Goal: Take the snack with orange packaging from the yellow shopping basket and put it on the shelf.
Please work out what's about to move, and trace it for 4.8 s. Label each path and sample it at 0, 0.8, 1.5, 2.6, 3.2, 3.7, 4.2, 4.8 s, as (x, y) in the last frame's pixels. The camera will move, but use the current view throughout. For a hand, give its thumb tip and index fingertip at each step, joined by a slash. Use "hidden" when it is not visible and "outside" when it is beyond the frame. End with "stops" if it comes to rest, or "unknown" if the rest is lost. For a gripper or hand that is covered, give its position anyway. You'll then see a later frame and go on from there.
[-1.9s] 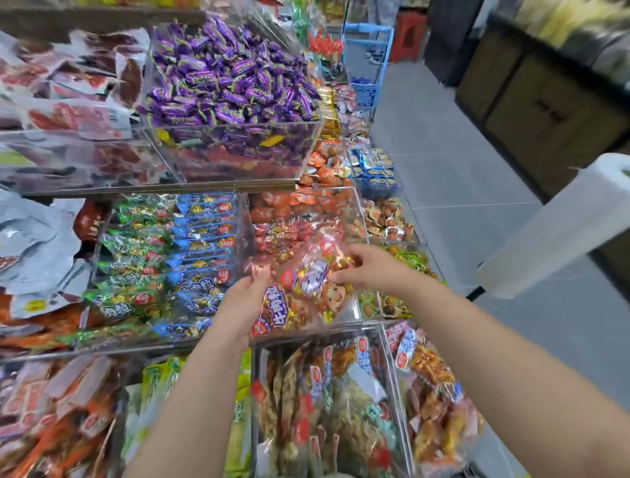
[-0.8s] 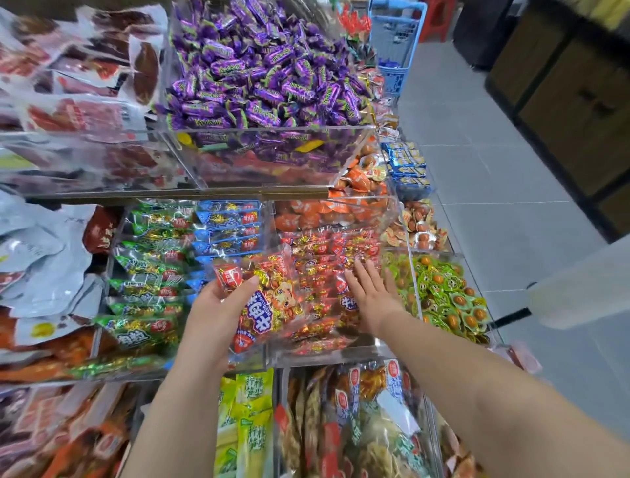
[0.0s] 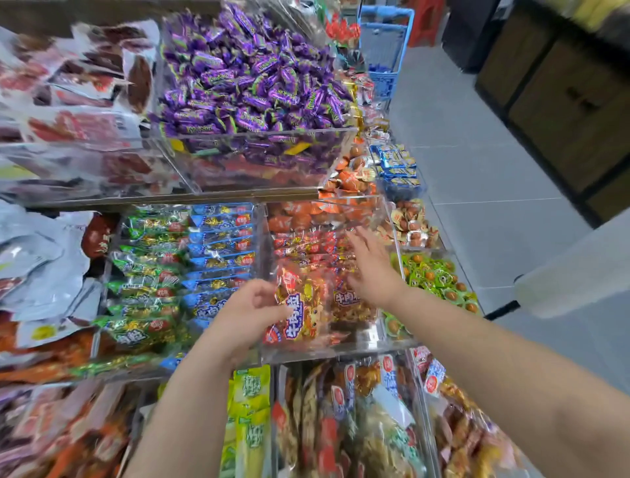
orange beef snack packet: (298, 307) (352, 282) (339, 294) (347, 306) (365, 316) hidden hidden hidden
left hand: (291, 311)/(283, 297) (279, 288)/(236, 247) (268, 287)/(235, 249) (279, 286)/(256, 259) outside outside outside outside
right hand: (348, 273)/(346, 229) (360, 275)/(362, 268) (364, 311)/(338, 264) (361, 311)/(341, 262) outside outside outside outside

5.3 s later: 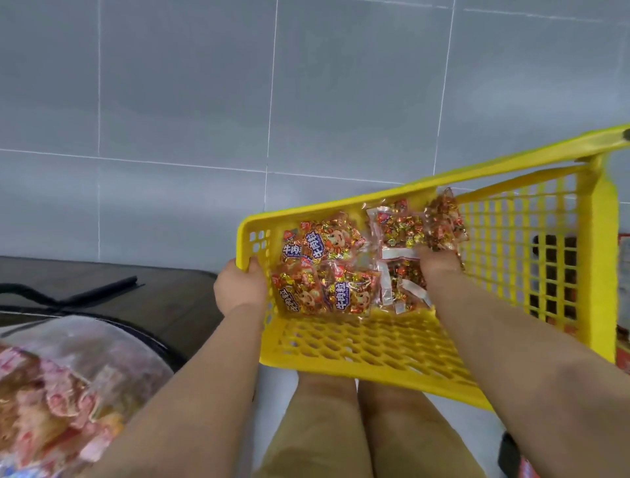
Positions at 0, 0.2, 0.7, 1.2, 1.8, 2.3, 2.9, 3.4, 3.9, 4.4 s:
yellow shopping basket cart: (423, 281) (420, 282) (424, 285) (452, 291) stops
orange beef snack packet: (402, 235) (399, 232) (399, 261) (371, 283) (336, 290) (349, 285) hidden hidden hidden hidden
orange beef snack packet: hidden hidden hidden (451, 255) (430, 250) (421, 262) (365, 289) (334, 294) (313, 366) outside
orange beef snack packet: (445, 219) (445, 219) (445, 219) (445, 219) (445, 219) (445, 219) (438, 224) (430, 227) (354, 277) outside
left hand: (249, 256)/(252, 274) (249, 258)/(252, 276) (248, 257)/(254, 275) (371, 275)/(350, 274) (337, 276)/(320, 259) (347, 255)/(331, 249) (352, 272)/(339, 260) (327, 273)/(315, 265) (304, 311)/(310, 303) outside
right hand: (414, 245)/(420, 257) (404, 241)/(427, 260) (395, 281)/(400, 267) (378, 301)/(376, 287) (430, 268)/(440, 259) (431, 278)/(428, 266) (437, 242)/(466, 222) (446, 247)/(446, 236) (405, 329)/(392, 299) outside

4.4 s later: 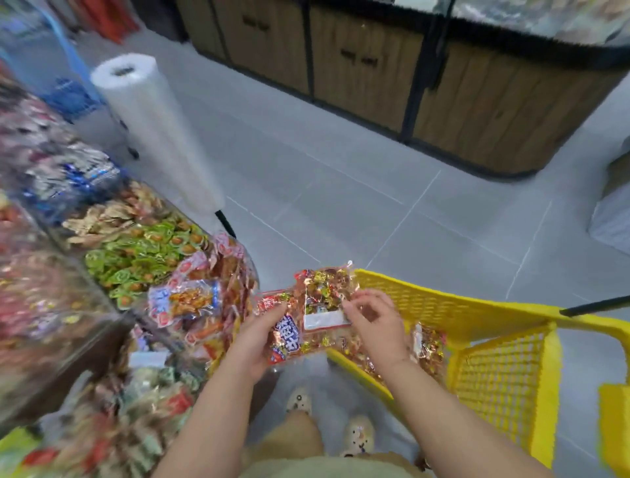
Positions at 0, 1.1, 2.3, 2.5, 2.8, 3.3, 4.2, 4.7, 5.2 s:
orange beef snack packet: (285, 330) outside outside outside outside outside outside outside outside
orange beef snack packet: (326, 297) outside outside outside outside outside stops
left hand: (288, 309)/(294, 308) outside outside outside outside outside outside outside outside
right hand: (342, 307)/(345, 308) outside (8, 310)/outside (30, 330)/(17, 329) (56, 333)/(6, 307) (55, 343)/outside (42, 347)/outside (56, 307)/outside outside

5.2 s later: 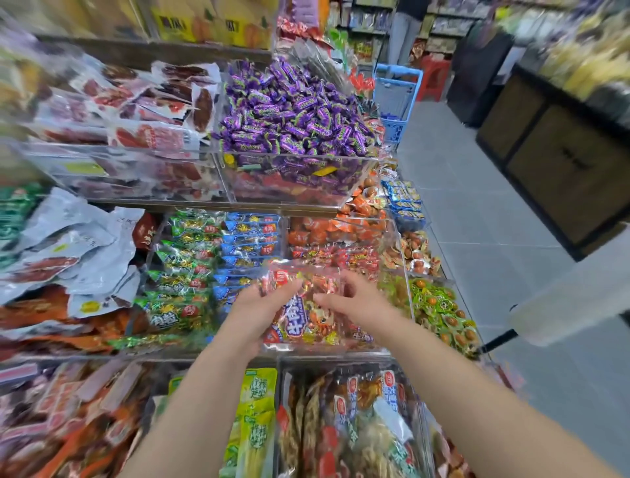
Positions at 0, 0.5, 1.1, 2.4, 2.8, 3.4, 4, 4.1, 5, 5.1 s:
orange beef snack packet: hidden (285, 319) (284, 296) (285, 299) (296, 290) (305, 260) (334, 234) (328, 232) (316, 239) (315, 240)
orange beef snack packet: (303, 309) (325, 289) (354, 237) (312, 227) stops
left hand: (309, 280)/(295, 284) (297, 286)/(289, 284) (277, 264)/(260, 271) (278, 271)/(278, 276) (281, 252)/(267, 261) (301, 240)/(300, 236) (292, 258)/(258, 230) (294, 274)/(260, 234) (290, 280)/(261, 235) (290, 281)/(261, 235)
right hand: (309, 297)/(324, 282) (332, 308)/(355, 293) (357, 247)/(366, 233) (348, 243)/(354, 234) (329, 253)/(326, 260) (299, 284)/(303, 254) (340, 242)/(352, 238) (335, 237)/(342, 229) (318, 238)/(336, 222) (318, 240)/(351, 223)

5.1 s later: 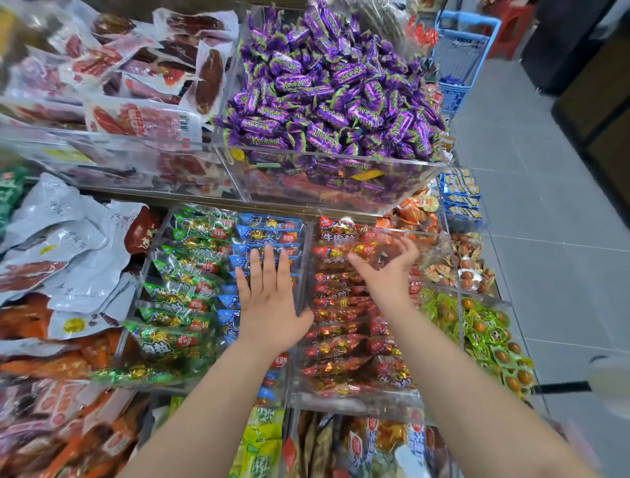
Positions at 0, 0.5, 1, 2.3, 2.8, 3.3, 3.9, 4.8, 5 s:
orange beef snack packet: (345, 254) (342, 254) (346, 251) (344, 309) stops
left hand: (309, 305)/(278, 246) (310, 303)/(277, 246) (309, 303)/(277, 246) outside outside outside outside outside outside
right hand: (348, 256)/(393, 237) (338, 250)/(359, 241) (349, 247)/(403, 235) outside outside outside outside outside outside

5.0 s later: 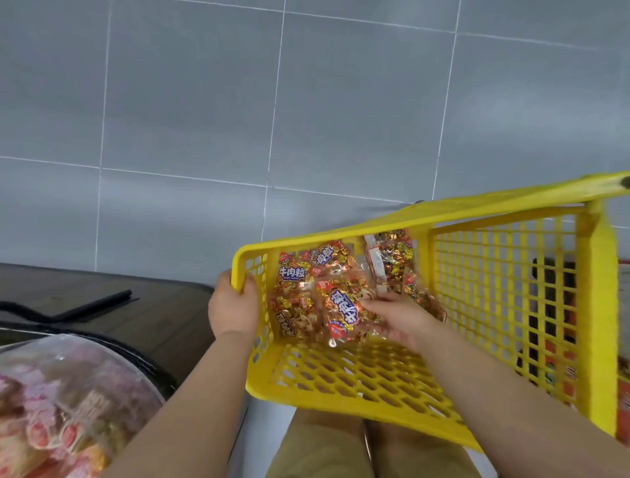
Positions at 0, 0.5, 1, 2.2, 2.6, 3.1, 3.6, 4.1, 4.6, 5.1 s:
yellow shopping basket cart: (428, 315) (444, 317) (444, 317) (444, 317) (444, 317) (444, 317) (444, 317) hidden hidden hidden
orange beef snack packet: (345, 306) (316, 316) (290, 324) hidden hidden hidden hidden hidden hidden hidden
orange beef snack packet: (331, 256) (331, 256) (330, 269) (295, 344) (281, 420) outside outside hidden outside outside
orange beef snack packet: (349, 321) (349, 321) (349, 321) (346, 323) (381, 343) outside outside outside outside outside
left hand: (247, 272)/(246, 280) (317, 305)/(308, 297) (291, 311)/(285, 304) (299, 331)/(276, 321) (286, 402)/(269, 387) outside outside unknown
right hand: (357, 306)/(362, 301) (346, 278)/(346, 275) (332, 267)/(349, 252) (352, 332)/(346, 292) (385, 349)/(392, 315) outside/(203, 452) outside outside outside outside

